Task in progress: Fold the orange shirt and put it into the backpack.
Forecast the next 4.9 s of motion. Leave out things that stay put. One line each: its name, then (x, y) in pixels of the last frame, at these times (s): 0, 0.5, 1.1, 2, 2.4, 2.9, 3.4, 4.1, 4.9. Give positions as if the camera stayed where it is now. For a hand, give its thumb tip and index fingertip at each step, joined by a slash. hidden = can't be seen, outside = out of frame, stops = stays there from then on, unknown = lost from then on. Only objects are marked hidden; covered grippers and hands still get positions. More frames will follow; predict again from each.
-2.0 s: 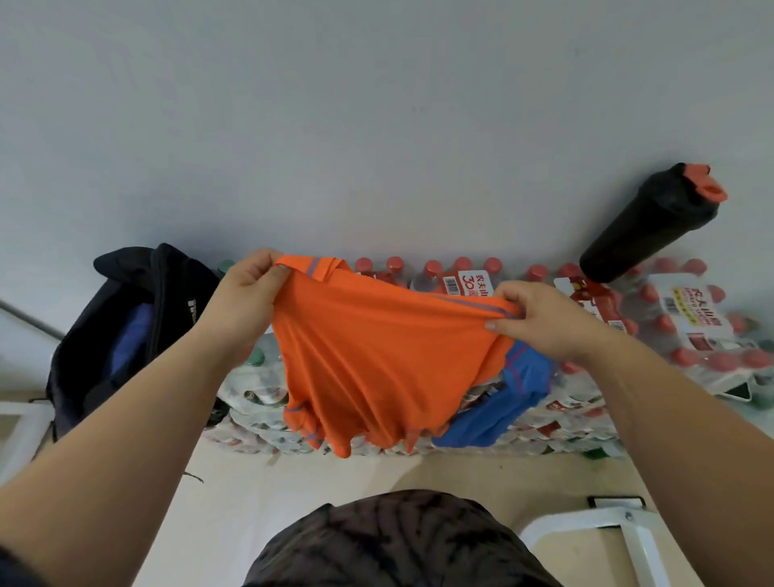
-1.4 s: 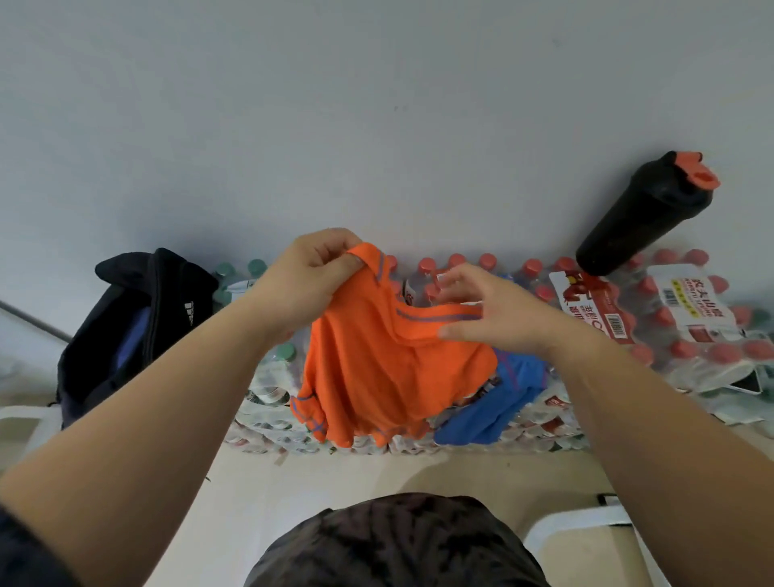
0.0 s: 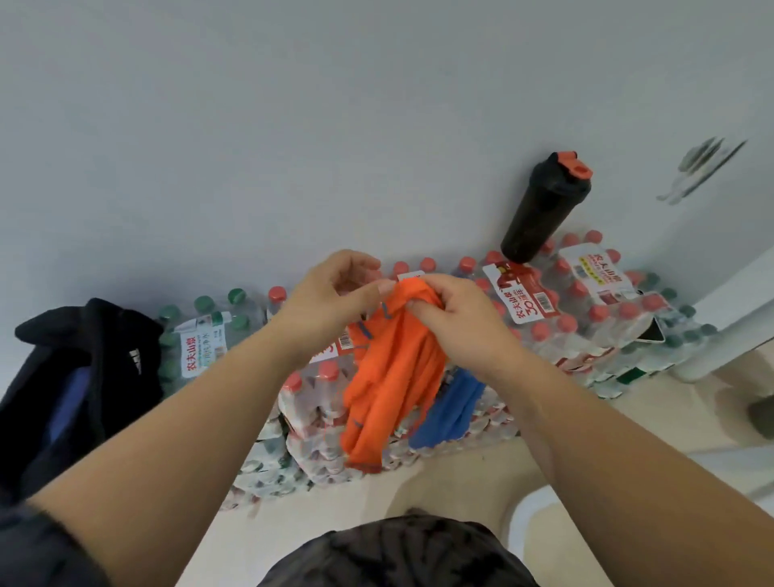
orange shirt: (393, 369) (420, 337) (386, 382) (350, 364) (332, 383) (308, 398) (330, 348) (339, 329) (354, 324)
left hand: (394, 288)/(382, 272) (370, 344)/(376, 334) (402, 297)/(394, 306) (280, 299)/(283, 303) (233, 350)/(211, 359) (217, 370)/(180, 379) (278, 308)/(260, 283) (368, 308)/(353, 277) (384, 312)/(358, 272)
right hand: (406, 298)/(395, 298) (480, 266)/(445, 269) (389, 334)/(378, 292) (448, 331)/(455, 331) (442, 310)/(445, 321) (447, 376)/(460, 362) (387, 285)/(387, 256) (419, 277)/(431, 262) (437, 264)/(442, 255)

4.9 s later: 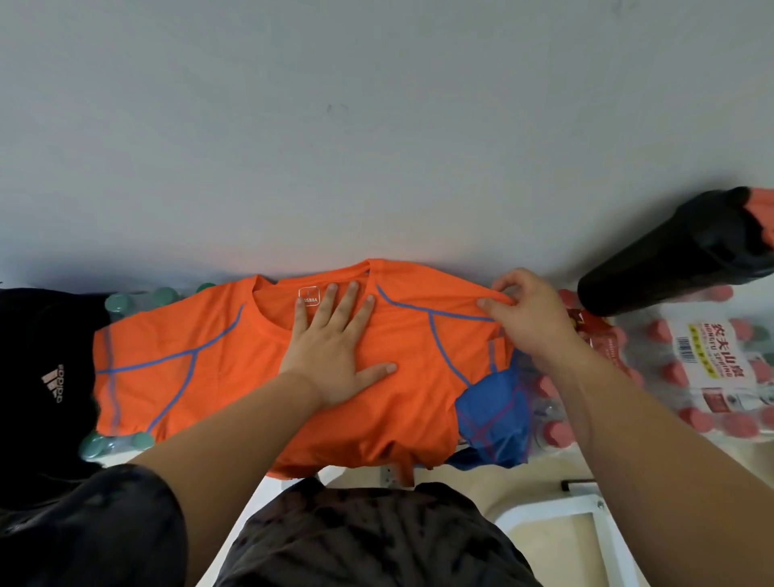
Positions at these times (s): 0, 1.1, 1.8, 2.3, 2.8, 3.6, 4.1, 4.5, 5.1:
orange shirt: (351, 369) (320, 375) (340, 374) (314, 377) (314, 370) (314, 371) (335, 384) (344, 375) (344, 380)
left hand: (393, 363)/(370, 291) (363, 381)/(336, 302) (364, 364)/(343, 295) (173, 350)/(140, 315) (179, 341)/(144, 321) (167, 323)/(161, 321) (269, 309)/(276, 286) (269, 331)/(247, 292) (255, 323)/(239, 310)
right hand: (481, 303)/(492, 293) (379, 345)/(396, 298) (401, 350)/(443, 297) (255, 371)/(274, 309) (243, 382)/(263, 319) (241, 380)/(260, 317) (326, 346)/(336, 313) (412, 322)/(429, 268) (417, 327)/(429, 312)

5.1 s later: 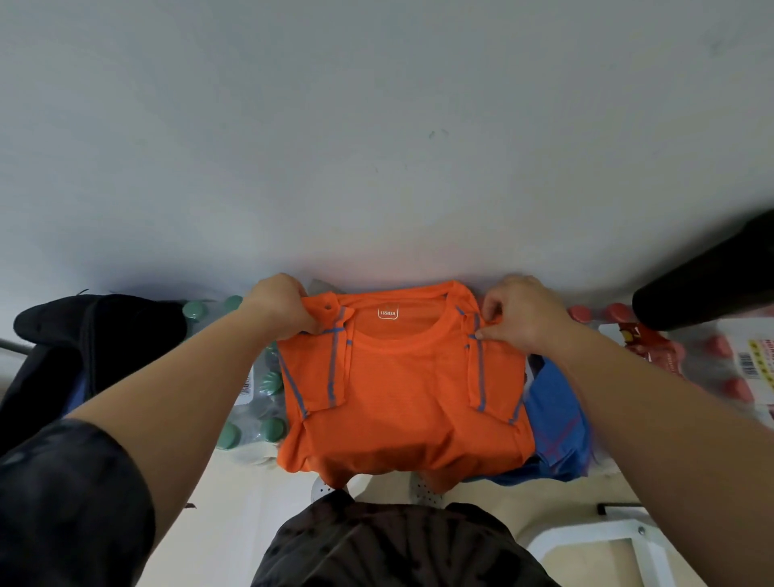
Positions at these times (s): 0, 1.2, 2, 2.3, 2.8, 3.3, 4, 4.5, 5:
orange shirt: (405, 387) (411, 372) (407, 401) (414, 406) (444, 436) (439, 397) (432, 402) (426, 400) (448, 369)
left hand: (321, 331)/(305, 318) (265, 269)/(269, 254) (323, 357)/(329, 314) (323, 355)/(320, 336) (323, 411)/(325, 396) (335, 335)/(335, 322) (320, 377)/(323, 369) (346, 358)/(339, 323) (331, 302)/(346, 283)
right hand: (475, 338)/(487, 323) (547, 259)/(557, 251) (489, 371)/(497, 333) (518, 366)/(523, 357) (578, 430)/(554, 409) (541, 339)/(549, 325) (541, 385)/(540, 370) (516, 364)/(526, 337) (578, 280)/(579, 268)

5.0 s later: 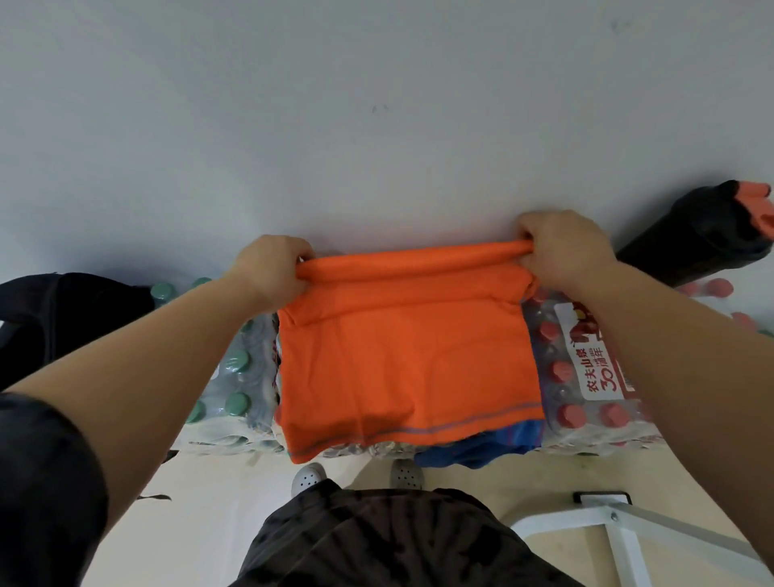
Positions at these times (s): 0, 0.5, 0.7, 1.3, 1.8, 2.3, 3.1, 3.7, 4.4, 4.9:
orange shirt: (409, 345) (411, 363) (407, 366) (410, 351) (412, 354) (413, 354) (412, 350) (372, 347) (459, 343) (471, 330)
left hand: (296, 281)/(311, 264) (291, 364)/(293, 352) (323, 357)/(303, 358) (317, 319)/(305, 319) (344, 390)/(323, 377) (338, 354)/(316, 349) (330, 369)/(337, 330) (258, 346)/(273, 325) (457, 318)/(475, 294) (483, 333)/(489, 305)
right hand: (530, 259)/(530, 248) (533, 341)/(524, 325) (498, 345)/(511, 329) (493, 300)/(497, 283) (497, 373)/(521, 352) (454, 347)/(463, 302) (388, 370)/(395, 323) (364, 374)/(377, 324) (486, 362)/(484, 338) (516, 346)/(511, 309)

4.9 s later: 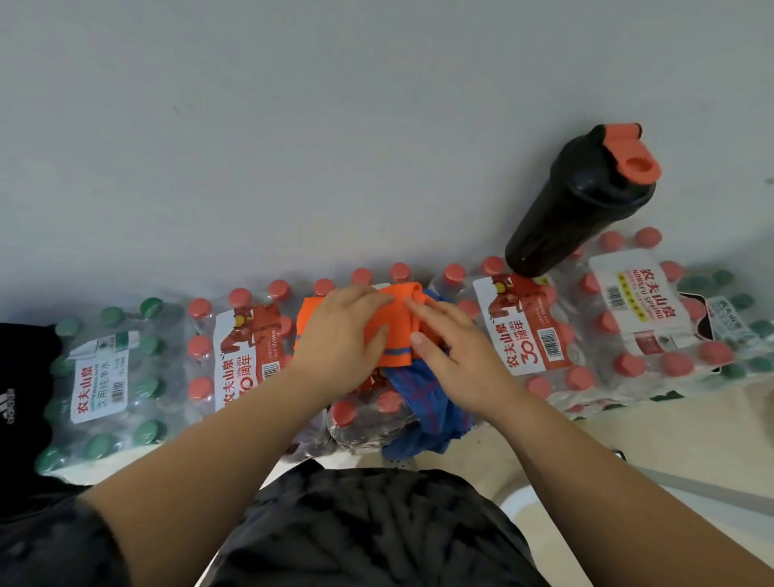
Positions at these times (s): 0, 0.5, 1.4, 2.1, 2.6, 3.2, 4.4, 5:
orange shirt: (369, 323) (371, 330) (372, 327) (320, 335) (367, 321) (371, 326) (125, 350) outside
left hand: (381, 324)/(389, 294) (434, 360)/(422, 308) (351, 329)/(315, 285) (290, 338)/(273, 296) (393, 343)/(384, 322) (375, 336)/(363, 294) (113, 362)/(93, 299) outside
right hand: (414, 334)/(408, 295) (418, 331)/(433, 289) (377, 367)/(381, 309) (334, 388)/(339, 323) (402, 322)/(384, 291) (383, 337)/(389, 285) (137, 362)/(140, 292) outside

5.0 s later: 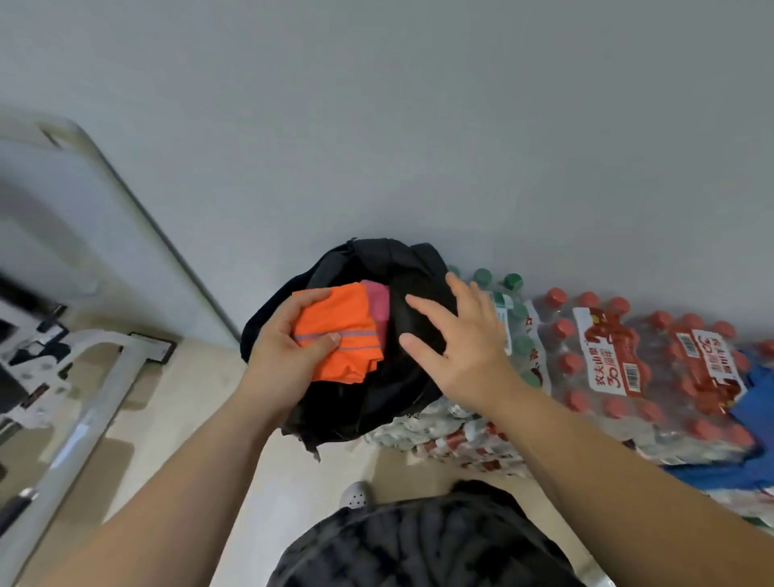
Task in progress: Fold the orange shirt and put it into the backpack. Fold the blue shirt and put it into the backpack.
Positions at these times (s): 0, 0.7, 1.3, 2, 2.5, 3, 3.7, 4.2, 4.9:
orange shirt: (341, 332) (379, 300) (383, 306) (381, 302) hidden hidden hidden hidden (454, 327)
blue shirt: (752, 424) (752, 424) (752, 424) (752, 424) (752, 424) (752, 424) outside outside (663, 452)
left hand: (341, 338)/(332, 295) (379, 308)/(379, 276) (373, 340)/(374, 309) (378, 321)/(380, 291) (491, 287)/(479, 264) (738, 380)/(706, 358) (760, 401)/(763, 403) outside (545, 409)/(557, 404)
right hand: (405, 335)/(409, 290) (444, 315)/(449, 257) (442, 315)/(447, 257) (433, 317)/(439, 272) (533, 331)/(532, 292) (765, 383)/(748, 365) outside (773, 384)/(759, 347) (717, 410)/(720, 408)

